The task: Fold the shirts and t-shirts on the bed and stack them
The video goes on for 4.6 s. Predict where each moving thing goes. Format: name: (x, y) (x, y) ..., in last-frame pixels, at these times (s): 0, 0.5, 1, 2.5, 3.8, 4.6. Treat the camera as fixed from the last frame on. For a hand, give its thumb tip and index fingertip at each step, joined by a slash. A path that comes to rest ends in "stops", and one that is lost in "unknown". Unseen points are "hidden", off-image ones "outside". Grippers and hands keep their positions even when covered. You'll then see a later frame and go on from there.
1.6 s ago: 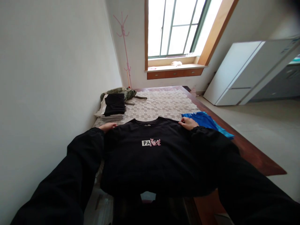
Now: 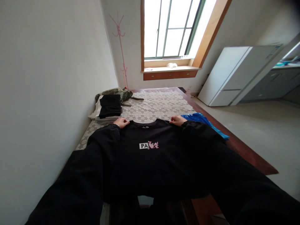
black graphic t-shirt: (150, 156) (150, 156) (150, 156) (144, 157) (143, 159) (145, 156)
left hand: (129, 123)/(127, 124) (130, 122)/(131, 120) (137, 131)/(135, 123) (93, 168)/(97, 163) (112, 170)/(123, 156) (100, 167)/(104, 164)
right hand: (170, 121)/(172, 122) (165, 122)/(165, 119) (155, 129)/(153, 120) (108, 134)/(104, 134) (140, 136)/(135, 136) (118, 130)/(119, 130)

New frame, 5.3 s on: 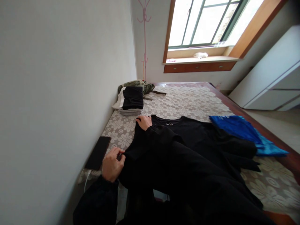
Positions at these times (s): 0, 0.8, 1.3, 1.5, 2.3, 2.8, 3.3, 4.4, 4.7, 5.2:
black graphic t-shirt: (167, 153) (170, 156) (174, 157) (176, 157) (175, 155) (173, 152) (174, 153) (173, 149) (173, 150) (180, 155)
left hand: (122, 155)/(124, 155) (123, 159)/(130, 157) (148, 141)/(151, 133) (150, 138)/(148, 128) (213, 134)/(215, 137) (214, 130)/(205, 123) (213, 125)/(212, 124) (214, 128)/(214, 123) (209, 127)/(214, 125) (246, 173)/(239, 162)
right hand: (136, 120)/(138, 121) (138, 145)/(137, 132) (152, 150)/(148, 135) (211, 155)/(207, 150) (240, 162)/(238, 157) (236, 172)/(227, 163) (250, 174)/(244, 174) (246, 173)/(236, 172) (243, 174)/(234, 172) (262, 187)/(258, 176)

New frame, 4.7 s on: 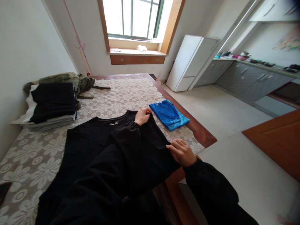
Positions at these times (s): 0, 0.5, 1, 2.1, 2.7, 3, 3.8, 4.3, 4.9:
black graphic t-shirt: (118, 153) (120, 159) (120, 162) (119, 162) (118, 162) (117, 165) (114, 163) (120, 159) (121, 156)
left hand: (149, 116)/(152, 113) (170, 149)/(166, 141) (167, 154)/(166, 147) (167, 153)/(167, 151) (166, 156)/(167, 152) (168, 160)/(170, 152) (127, 153)/(131, 149) (82, 137)/(84, 136) (77, 135)/(77, 134)
right hand: (170, 148)/(166, 149) (179, 153)/(177, 146) (172, 146)/(170, 146) (169, 143)/(169, 143) (177, 146)/(170, 146) (163, 136)/(155, 134) (146, 130)/(144, 120) (140, 129)/(137, 127) (139, 127)/(138, 119)

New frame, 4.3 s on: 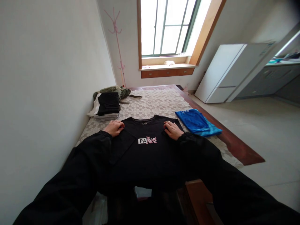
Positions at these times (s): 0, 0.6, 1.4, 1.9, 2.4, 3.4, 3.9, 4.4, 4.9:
left hand: (123, 128)/(124, 128) (120, 126)/(119, 126) (127, 134)/(119, 125) (128, 134)/(118, 125) (130, 136)/(123, 126) (98, 165)/(98, 161) (102, 160)/(102, 158) (101, 158)/(100, 156) (101, 158)/(100, 156)
right hand: (165, 130)/(163, 129) (164, 129)/(164, 123) (163, 128)/(167, 120) (162, 128)/(167, 120) (164, 128)/(163, 121) (211, 156)/(208, 151) (201, 150)/(198, 149) (201, 149)/(199, 146) (201, 149)/(199, 146)

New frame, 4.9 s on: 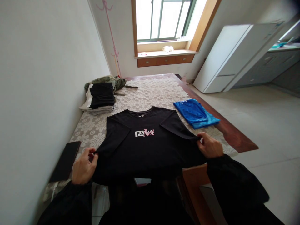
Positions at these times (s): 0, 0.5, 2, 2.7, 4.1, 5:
left hand: (96, 154)/(95, 152) (97, 156)/(100, 152) (98, 150)/(98, 148) (100, 151)/(100, 149) (116, 142)/(121, 136) (120, 130)/(118, 121)
right hand: (199, 140)/(197, 137) (198, 141)/(194, 140) (196, 139)/(193, 135) (193, 138)/(192, 136) (180, 131)/(171, 128) (166, 124)/(163, 116)

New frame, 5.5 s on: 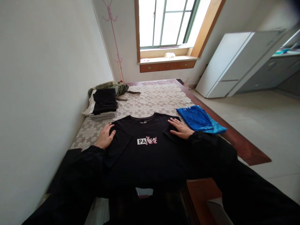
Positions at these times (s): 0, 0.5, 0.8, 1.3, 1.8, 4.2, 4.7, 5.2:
black graphic t-shirt: (148, 151) (148, 151) (148, 151) (147, 149) (148, 150) (150, 174) (152, 165) (153, 154)
left hand: (115, 131)/(115, 126) (115, 122)/(112, 123) (117, 122)/(113, 122) (114, 122)/(113, 119) (109, 164)/(109, 154) outside unknown
right hand: (171, 129)/(169, 120) (175, 118)/(174, 117) (174, 117)/(175, 117) (174, 116)/(173, 114) (201, 158)/(197, 153) outside/(225, 223) unknown

